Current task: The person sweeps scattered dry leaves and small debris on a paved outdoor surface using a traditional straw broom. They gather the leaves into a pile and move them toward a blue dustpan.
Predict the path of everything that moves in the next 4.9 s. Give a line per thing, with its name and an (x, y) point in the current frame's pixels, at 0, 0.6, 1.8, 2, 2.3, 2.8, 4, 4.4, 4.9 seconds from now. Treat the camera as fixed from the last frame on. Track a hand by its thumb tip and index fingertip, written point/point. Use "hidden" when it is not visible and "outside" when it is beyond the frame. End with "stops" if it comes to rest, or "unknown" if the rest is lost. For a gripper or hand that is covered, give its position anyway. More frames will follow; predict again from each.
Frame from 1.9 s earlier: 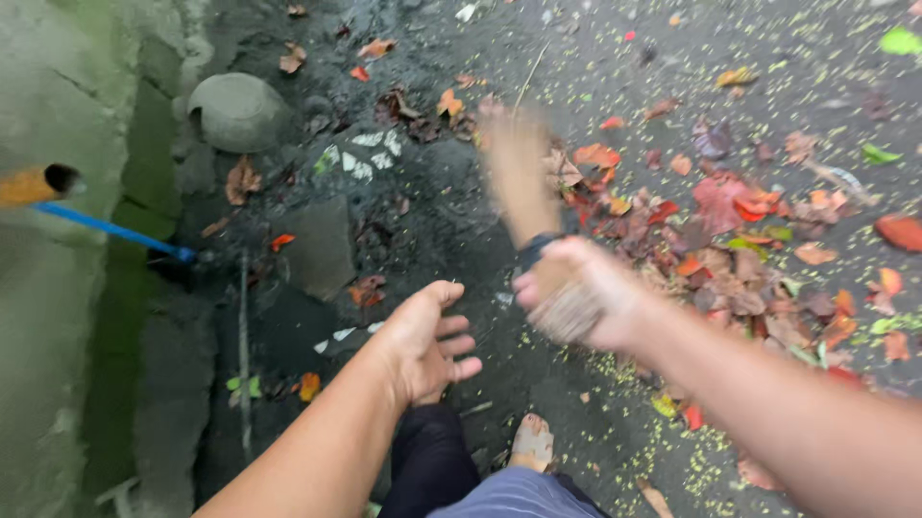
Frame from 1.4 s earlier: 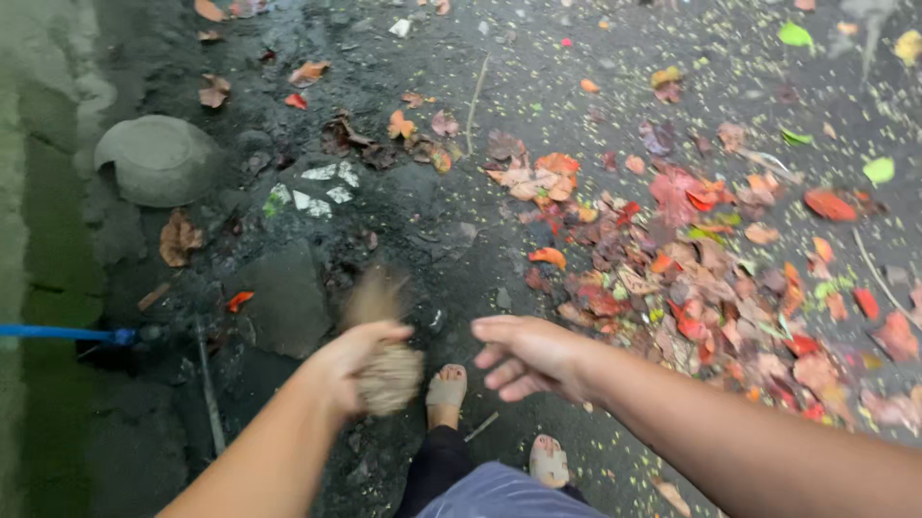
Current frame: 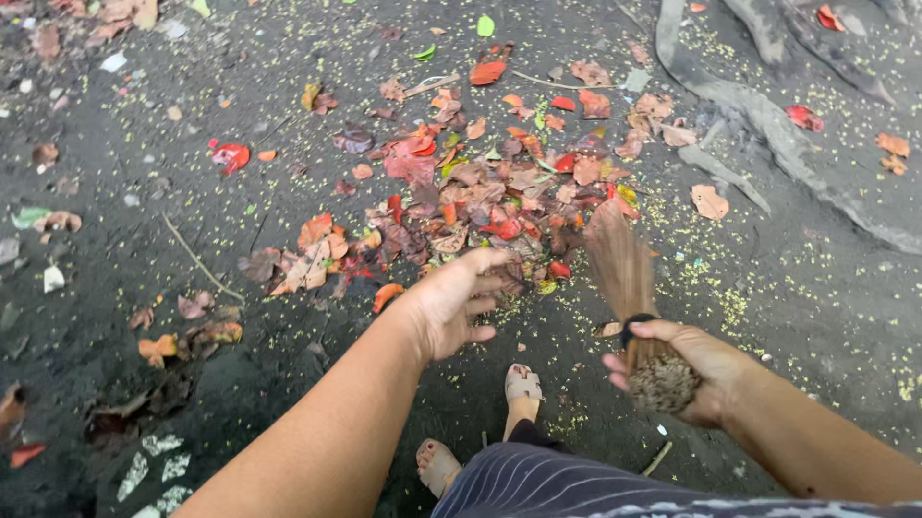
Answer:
straw broom with black band: (634, 302) (474, 178) (311, 160) (353, 254) (266, 224) (288, 245) (656, 172) (741, 210) (895, 440)
pile of red and brown dry leaves: (475, 201) (435, 214) (295, 145) (301, 137) (275, 149) (247, 119) (389, 86) stops
left hand: (504, 252)/(502, 260) (426, 195)/(432, 213) (313, 184)/(333, 186) (331, 233)/(361, 256) (265, 206)/(289, 223) (255, 233)/(277, 251) (667, 225)/(681, 232) (713, 226)/(709, 230) (773, 260)/(752, 276)
right hand: (634, 326)/(627, 335) (463, 133)/(456, 151) (324, 183)/(307, 194) (349, 243)/(331, 245) (267, 209)/(243, 225) (334, 244)/(316, 269) (688, 178)/(689, 191) (816, 262)/(770, 280) (874, 462)/(841, 471)

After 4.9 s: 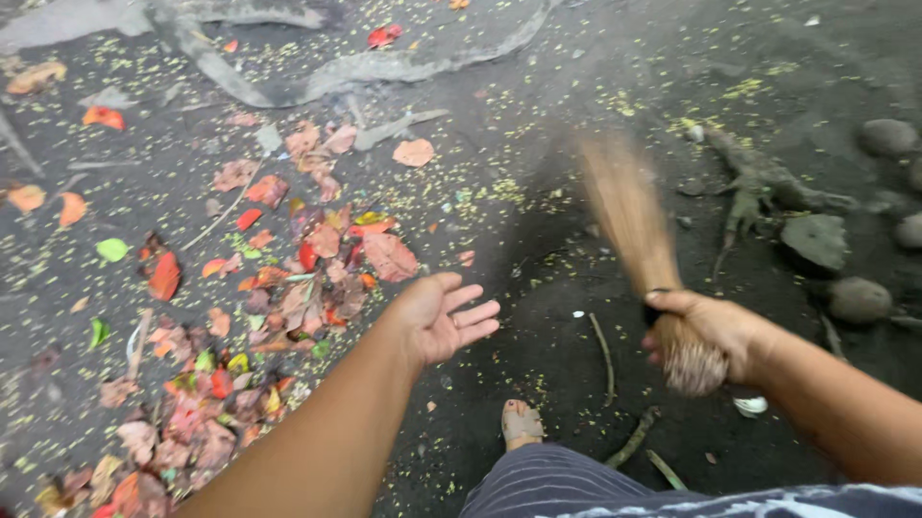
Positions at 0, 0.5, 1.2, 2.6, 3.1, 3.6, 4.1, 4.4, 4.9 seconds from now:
straw broom with black band: (648, 266) (516, 275) (298, 317) (298, 216) (499, 110) (276, 94) (206, 108) (171, 70) (147, 93)
pile of red and brown dry leaves: (230, 367) (226, 366) (78, 428) (27, 330) (84, 215) (45, 184) outside outside outside
left hand: (454, 277)/(466, 280) (423, 269)/(438, 273) (193, 352)/(219, 353) (224, 212)/(257, 230) (256, 91)/(282, 119) (201, 84)/(233, 109) (96, 91)/(140, 111) (77, 94)/(118, 119) (94, 107)/(139, 127)
right hand: (657, 301)/(656, 319) (551, 269)/(544, 293) (280, 341)/(291, 354) (330, 211)/(340, 242) (462, 100)/(466, 111) (291, 79)/(303, 108) (209, 93)/(239, 120) (197, 79)/(213, 85) (170, 51)/(198, 80)

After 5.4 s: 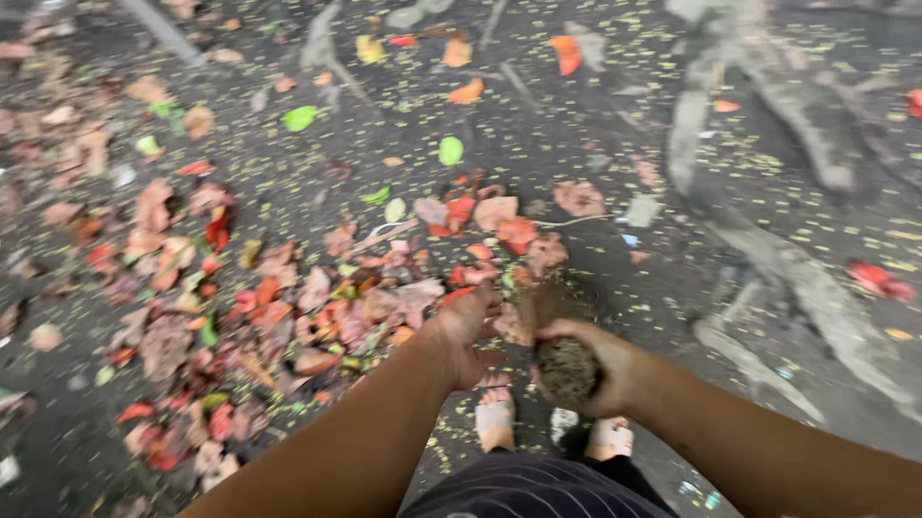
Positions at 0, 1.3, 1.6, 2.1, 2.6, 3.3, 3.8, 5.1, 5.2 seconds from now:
straw broom with black band: (562, 345) (643, 157) (672, 117) (573, 49) (516, 52) outside outside outside outside
pile of red and brown dry leaves: (274, 324) (360, 188) (371, 161) (375, 73) outside stops
left hand: (495, 291)/(509, 306) (620, 133)/(610, 162) (621, 88)/(604, 124) (572, 58)/(565, 98) (473, 2)/(492, 38) outside outside outside outside
right hand: (542, 331)/(540, 347) (686, 169)/(668, 191) (647, 112)/(644, 129) (616, 49)/(602, 78) (524, 19)/(508, 29) outside outside outside outside

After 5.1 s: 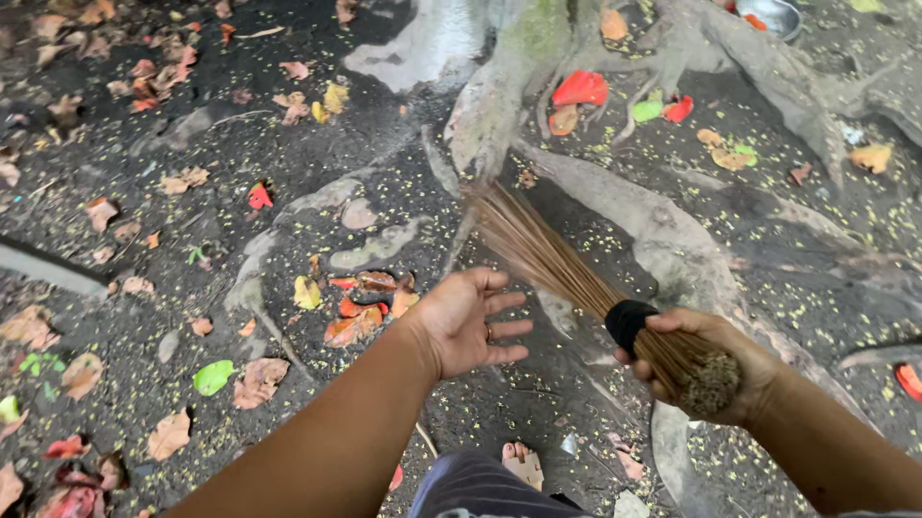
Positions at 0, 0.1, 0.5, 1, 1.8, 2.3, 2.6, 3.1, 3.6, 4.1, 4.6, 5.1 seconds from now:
straw broom with black band: (594, 295) (586, 286) (519, 337) (600, 187) (711, 6) outside (711, 45) (747, 6) (705, 39) (690, 86) (502, 315) (342, 335)
left hand: (500, 276)/(511, 281) (475, 284)/(485, 286) (462, 302)/(490, 307) (532, 184)/(527, 199) outside/(653, 30) outside/(657, 33) (670, 15)/(656, 50) (671, 18)/(659, 49) (669, 44)/(657, 72) (672, 85)/(663, 115) (493, 295)/(516, 296) (371, 361)/(373, 351)
right hand: (654, 318)/(624, 329) (618, 315)/(606, 319) (544, 329)/(525, 349) (630, 198)/(614, 215) (709, 20)/(714, 37) outside/(781, 19) (745, 39)/(743, 71) (771, 8)/(763, 36) (752, 44)/(725, 53) (745, 65)/(728, 96) (479, 296)/(474, 324) (369, 330)/(371, 335)

